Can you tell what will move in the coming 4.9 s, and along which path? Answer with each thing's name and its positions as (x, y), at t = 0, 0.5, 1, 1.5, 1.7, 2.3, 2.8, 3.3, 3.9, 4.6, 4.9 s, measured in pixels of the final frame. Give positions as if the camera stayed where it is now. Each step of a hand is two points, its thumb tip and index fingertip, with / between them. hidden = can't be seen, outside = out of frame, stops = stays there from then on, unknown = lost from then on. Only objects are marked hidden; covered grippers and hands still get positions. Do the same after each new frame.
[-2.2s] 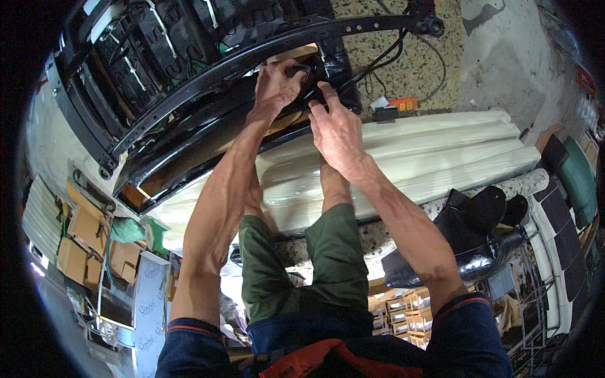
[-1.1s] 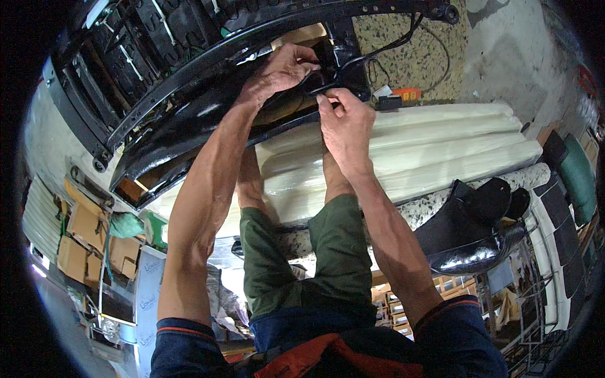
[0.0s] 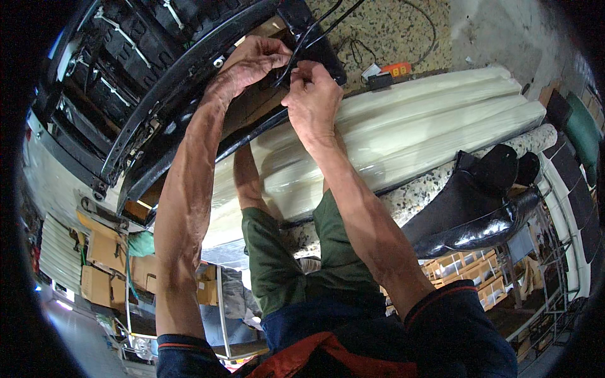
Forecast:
black cable bundle: (288, 66) (292, 70) (293, 73) (299, 74) (293, 76) (294, 75) (291, 70) (284, 72) (273, 67) (266, 66) (261, 72)
left hand: (290, 61)/(291, 59) (283, 64)/(291, 67) (287, 69)/(291, 69) (292, 69)/(296, 69) (285, 72)/(286, 70) (291, 63)/(288, 66) (269, 56)/(267, 49) (280, 92)/(269, 73) (276, 85)/(271, 70) (265, 82)/(263, 74) (264, 92)/(257, 74)
right hand: (297, 75)/(299, 67) (299, 69)/(299, 60) (300, 80)/(305, 74) (305, 73)/(308, 67) (304, 74)/(307, 66) (302, 72)/(308, 66) (301, 67)/(307, 61) (300, 63)/(303, 60) (289, 62)/(293, 63) (289, 56)/(291, 62) (271, 61)/(275, 56)

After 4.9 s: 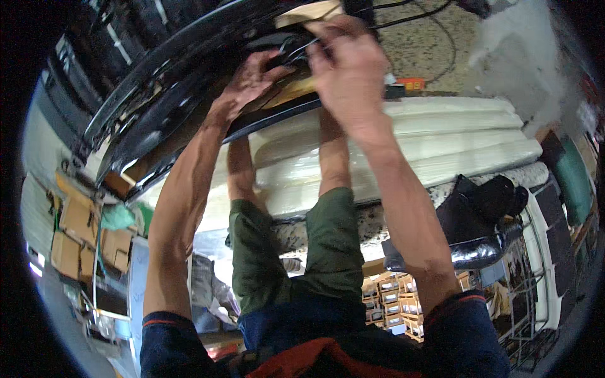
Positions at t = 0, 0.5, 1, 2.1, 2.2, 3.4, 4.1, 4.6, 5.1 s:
black cable bundle: (294, 54) (296, 53) (299, 55) (301, 58) (304, 56) (323, 63) (327, 73) (331, 77) (329, 63)
left hand: (288, 77)/(283, 56) (292, 70)/(292, 57) (296, 70)/(297, 61) (286, 55)/(281, 49) (290, 58)/(284, 50) (320, 67)/(307, 63) (312, 86)/(313, 81) (315, 89)/(311, 85) (314, 65)/(313, 61)
right hand: (318, 44)/(323, 40) (322, 56)/(321, 47) (323, 52)/(321, 46) (344, 116)/(349, 103) (347, 114)/(352, 101) (340, 63)/(340, 56) (354, 72)/(357, 66) (369, 72)/(374, 69) (367, 51)/(367, 42)

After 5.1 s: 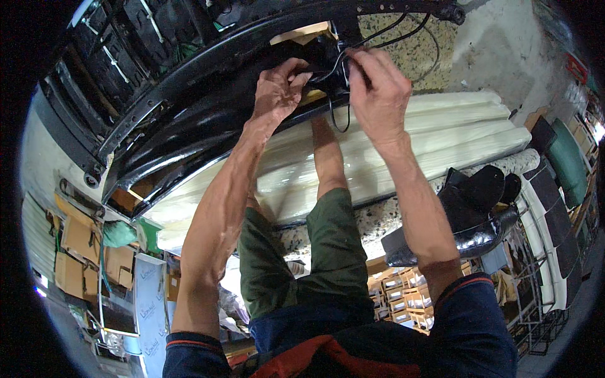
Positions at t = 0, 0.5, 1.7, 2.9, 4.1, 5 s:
black cable bundle: (320, 77) (316, 68) (321, 77) (325, 83) (307, 76) (328, 82)
left hand: (305, 77)/(303, 74) (310, 57)/(309, 52) (320, 74)/(321, 70) (324, 92)/(321, 77) (297, 79)/(296, 71) (315, 95)/(319, 89)
right hand: (353, 65)/(352, 57) (325, 86)/(329, 69) (337, 85)/(341, 87) (341, 91)/(339, 83) (330, 94)/(324, 80) (337, 73)/(330, 61)

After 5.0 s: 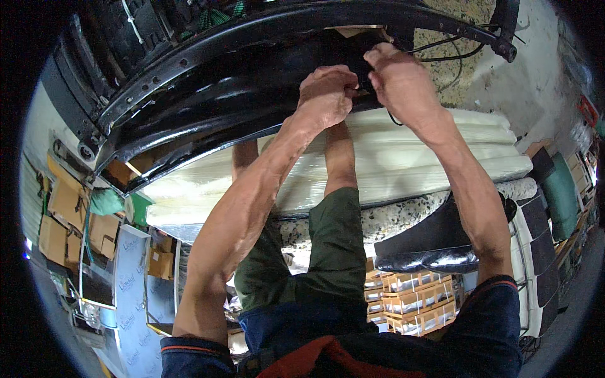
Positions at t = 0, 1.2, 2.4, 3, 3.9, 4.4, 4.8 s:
black cable bundle: (362, 80) (369, 85) (369, 81) (343, 53) (343, 53) (343, 53) hidden
left hand: (346, 91)/(351, 85) (352, 116)/(360, 92) (347, 113)/(360, 89) (301, 67)/(303, 46) (204, 146)/(206, 143) (206, 190)/(211, 178) (266, 164)/(303, 72)
right hand: (376, 73)/(372, 60) (389, 112)/(377, 98) (403, 110)/(401, 117) (329, 219)/(341, 217) (351, 294)/(362, 290) (379, 297)/(390, 288) (434, 219)/(437, 213)

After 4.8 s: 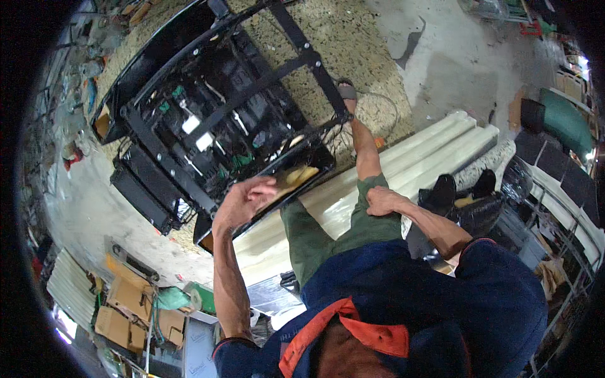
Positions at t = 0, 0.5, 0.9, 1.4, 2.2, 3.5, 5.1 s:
yellow pneumatic staple gun: hidden outside outside outside outside (475, 132) (406, 245)
translucent air hose: (378, 95) (378, 95) (378, 95) (378, 95) (326, 3) (395, 172) (446, 218)
left hand: (270, 198)/(272, 183) (341, 10)/(339, 10) (290, 11)/(284, 7) (243, 31)/(236, 34) outside/(371, 3) (392, 203)/(390, 190) outside
right hand: (370, 212)/(376, 209) (390, 144)/(394, 143) (407, 140)/(409, 140) (421, 116)/(418, 116) outside (476, 141)/(475, 139) (411, 262)/(406, 239)

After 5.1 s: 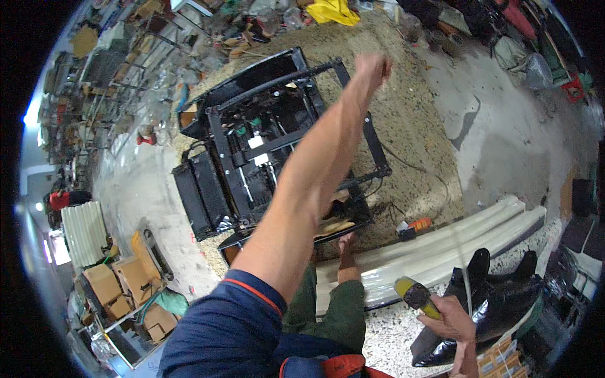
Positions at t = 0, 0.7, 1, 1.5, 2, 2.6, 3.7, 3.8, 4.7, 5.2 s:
black cable bundle: hidden hidden (341, 209) (341, 209) (356, 208) (354, 214) (354, 216) (354, 216) hidden hidden
yellow pneumatic staple gun: (419, 297) (399, 254) (382, 264) (380, 235) (389, 241) (386, 238) (375, 220) (376, 220) (385, 218) (386, 220)
translucent air hose: (459, 250) (247, 326) (300, 327) (317, 294) (318, 299) (320, 301) (331, 303) (331, 304) (333, 323) (338, 327)
left hand: (382, 56)/(386, 53) (133, 292)/(128, 292) (210, 290)/(201, 287) (337, 224)/(340, 219) (356, 214)/(358, 205) (357, 218)/(361, 213) (359, 227)/(366, 216) (360, 227)/(366, 216) (374, 226)/(377, 209) (372, 222)/(374, 206)
right hand: (419, 321)/(421, 294) (393, 253)/(388, 248) (371, 260)/(371, 264) (358, 236)/(362, 239) (371, 241)/(373, 244) (365, 238)/(368, 241) (342, 213)/(346, 219) (343, 213)/(346, 218) (353, 205)/(355, 207) (355, 207)/(355, 209)

